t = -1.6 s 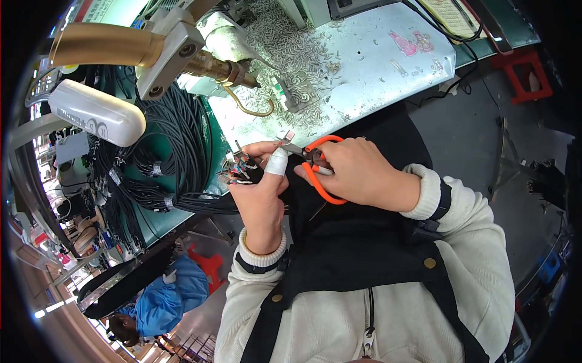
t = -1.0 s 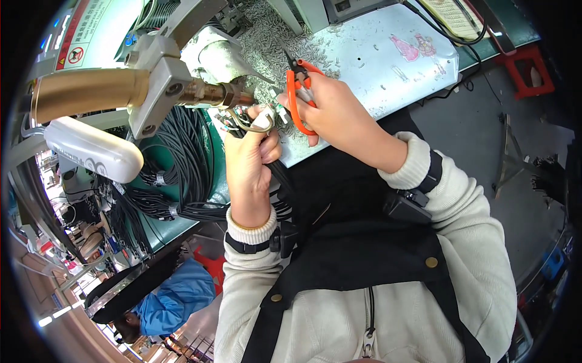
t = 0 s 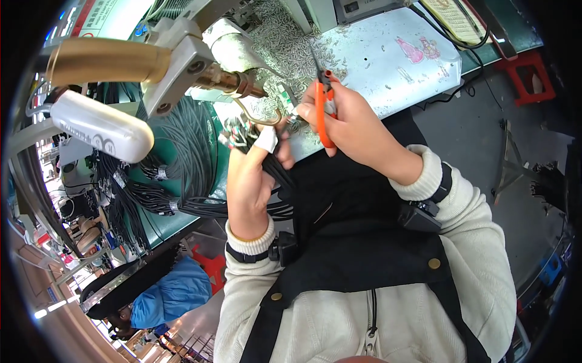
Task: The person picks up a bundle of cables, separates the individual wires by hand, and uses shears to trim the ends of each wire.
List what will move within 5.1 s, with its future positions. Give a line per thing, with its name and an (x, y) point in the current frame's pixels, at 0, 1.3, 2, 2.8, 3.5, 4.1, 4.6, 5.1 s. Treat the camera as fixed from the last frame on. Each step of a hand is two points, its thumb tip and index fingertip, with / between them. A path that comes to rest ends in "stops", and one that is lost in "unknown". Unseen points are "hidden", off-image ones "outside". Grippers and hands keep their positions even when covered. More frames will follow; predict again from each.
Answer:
orange-handled shears: (324, 95) (329, 207) (335, 158) (317, 172) (303, 77) (302, 77) (344, 122) (328, 187)
bundle of black cables with connectors: (249, 142) (260, 190) (267, 194) (250, 177) (248, 116) (245, 117) (256, 171) (253, 189)
left hand: (274, 130)/(278, 124) (293, 177)/(282, 167) (299, 176)/(286, 166) (281, 164)/(276, 155) (267, 109)/(266, 107) (268, 112)/(267, 106) (283, 156)/(290, 150) (295, 176)/(287, 165)
right hand: (305, 112)/(306, 112) (319, 174)/(309, 164) (307, 167)/(306, 161) (308, 188)/(329, 180) (286, 94)/(300, 100) (286, 96)/(298, 99) (305, 137)/(310, 133) (313, 167)/(308, 150)

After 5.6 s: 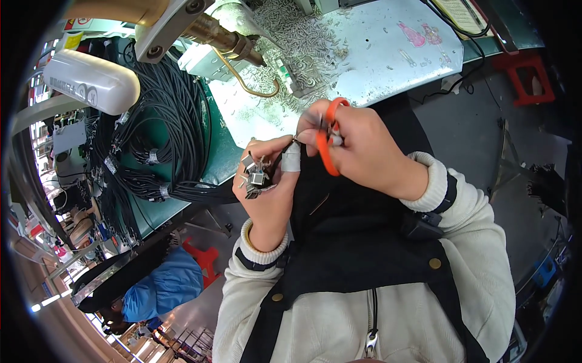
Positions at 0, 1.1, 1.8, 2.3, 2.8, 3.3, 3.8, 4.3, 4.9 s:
orange-handled shears: (327, 132) (321, 149) (314, 62) (300, 59) (309, 63) (314, 133) (329, 140) (337, 188) (342, 149)
bundle of black cables with connectors: (260, 172) (247, 161) (240, 93) (240, 94) (237, 99) (280, 159) (282, 168) (266, 168) (260, 167)
left hand: (297, 154)/(287, 141) (289, 144)/(279, 134) (265, 87)/(267, 83) (260, 88)/(261, 85) (266, 95)/(268, 89) (299, 151)/(305, 138) (311, 167)/(317, 151) (295, 165)/(295, 137) (302, 161)/(294, 146)
right hand: (311, 144)/(308, 128) (312, 170)/(334, 151) (295, 74)/(309, 84) (290, 73)/(294, 77) (291, 76)/(299, 82) (310, 135)/(310, 119) (324, 150)/(319, 136) (320, 146)/(306, 135) (325, 150)/(319, 141)

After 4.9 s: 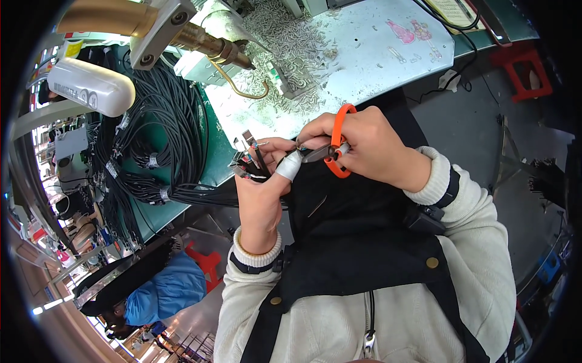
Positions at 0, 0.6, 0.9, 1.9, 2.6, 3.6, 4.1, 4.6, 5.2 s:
orange-handled shears: (335, 147) (342, 139) (318, 154) (289, 61) (297, 67) (329, 171) (331, 170) (331, 138) (326, 141)
bundle of black cables with connectors: (255, 167) (248, 165) (242, 170) (232, 99) (227, 108) (254, 155) (253, 154) (255, 161) (243, 165)
left hand: (295, 160)/(287, 146) (285, 149)/(278, 141) (280, 148)/(272, 140) (258, 88)/(256, 91) (258, 99)/(261, 96) (280, 154)/(290, 132) (279, 152)/(287, 135) (296, 151)/(285, 139) (281, 148)/(272, 141)
right hand: (318, 149)/(311, 140) (310, 148)/(319, 138) (310, 170)/(330, 153) (284, 76)/(289, 79) (284, 83)/(290, 84) (309, 140)/(294, 132) (312, 139)/(301, 132) (315, 139)/(306, 128) (311, 154)/(323, 135)

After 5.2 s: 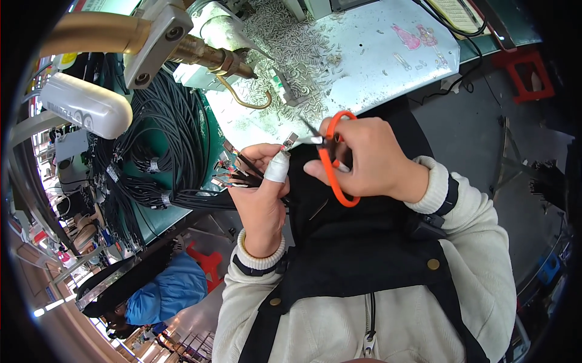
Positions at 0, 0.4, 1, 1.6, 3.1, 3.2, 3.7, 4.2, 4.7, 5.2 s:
orange-handled shears: (328, 150) (311, 155) (295, 65) (286, 70) (331, 140) (327, 126) (334, 135) (328, 138) (313, 159) (324, 130)
bundle of black cables with connectors: (246, 174) (243, 165) (234, 104) (232, 109) (253, 179) (252, 179) (256, 182) (265, 174) (239, 177) (233, 127)
left hand: (284, 157)/(274, 150) (275, 148)/(270, 141) (258, 96)/(260, 91) (257, 101)/(254, 99) (286, 155)/(275, 150) (284, 155)/(274, 149) (289, 156)/(277, 145) (291, 157)/(279, 142) (278, 155)/(266, 145) (264, 115)/(263, 108)
right hand: (314, 163)/(325, 143) (306, 171)/(331, 161) (283, 81)/(297, 85) (281, 82)/(284, 81) (309, 153)/(296, 131) (308, 159)/(294, 134) (305, 149)/(301, 139) (300, 146)/(302, 140) (305, 179)/(326, 161) (302, 140)/(317, 146)

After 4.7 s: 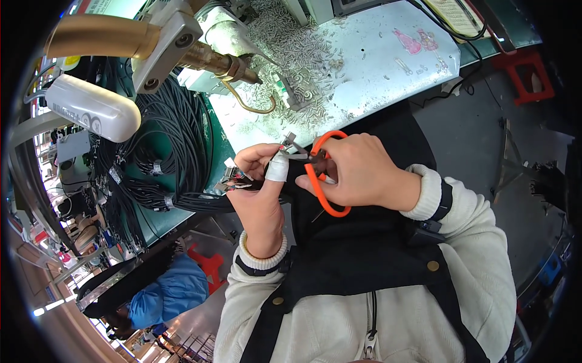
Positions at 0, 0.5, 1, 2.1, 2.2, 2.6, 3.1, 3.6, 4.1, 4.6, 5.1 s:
orange-handled shears: (316, 162) (328, 134) (297, 71) (332, 120) (334, 123) (346, 157) (318, 184) (318, 179) (317, 183) (315, 184) (344, 132)
bundle of black cables with connectors: (244, 180) (238, 130) (237, 108) (250, 186) (252, 188) (242, 192) (246, 201) (245, 196) (248, 200) (248, 197) (249, 185)
left hand: (282, 159)/(271, 149) (269, 119)/(268, 111) (264, 101)/(261, 100) (282, 154)/(271, 143) (282, 155)/(272, 145) (273, 159)/(262, 152) (273, 161)/(261, 157) (275, 159)/(263, 155) (275, 160)/(264, 156) (277, 159)/(265, 156) (275, 161)/(271, 151)
right hand: (309, 182)/(329, 165) (306, 144)/(320, 149) (283, 86)/(295, 90) (293, 144)/(295, 145) (293, 146)/(295, 149) (313, 163)/(334, 194) (304, 186)/(351, 226) (306, 180)/(350, 219) (307, 178)/(351, 226) (306, 187)/(351, 223) (307, 140)/(305, 148)

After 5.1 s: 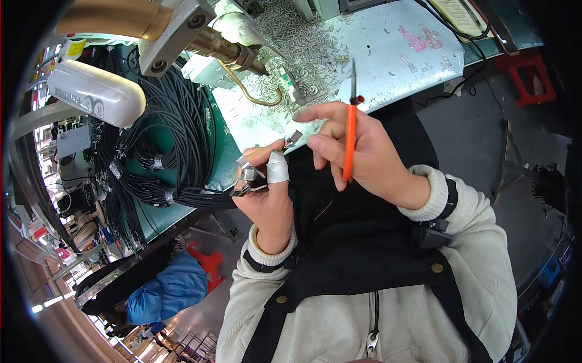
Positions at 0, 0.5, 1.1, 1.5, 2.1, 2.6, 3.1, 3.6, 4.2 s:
orange-handled shears: (351, 127) (320, 123) (339, 180) (348, 137) (341, 160) (347, 133) (331, 151) (338, 154) (330, 144)
bundle of black cables with connectors: (253, 180) (288, 164) (260, 170) (268, 167) (285, 175) (272, 176) (302, 187) (258, 176) (245, 136)
left hand: (280, 156)/(276, 146) (302, 156)/(305, 141) (295, 162)/(293, 146) (304, 160)/(300, 146) (307, 159)/(300, 149) (300, 158)/(286, 145) (305, 163)/(299, 155) (291, 162)/(280, 153) (274, 127)/(270, 120)
right hand: (314, 135)/(311, 142) (302, 139)/(301, 127) (322, 150)/(314, 143) (329, 152)/(319, 142) (318, 149)/(316, 142) (319, 141)/(314, 143) (322, 152)/(322, 142) (317, 173)/(335, 158) (316, 151)/(334, 152)

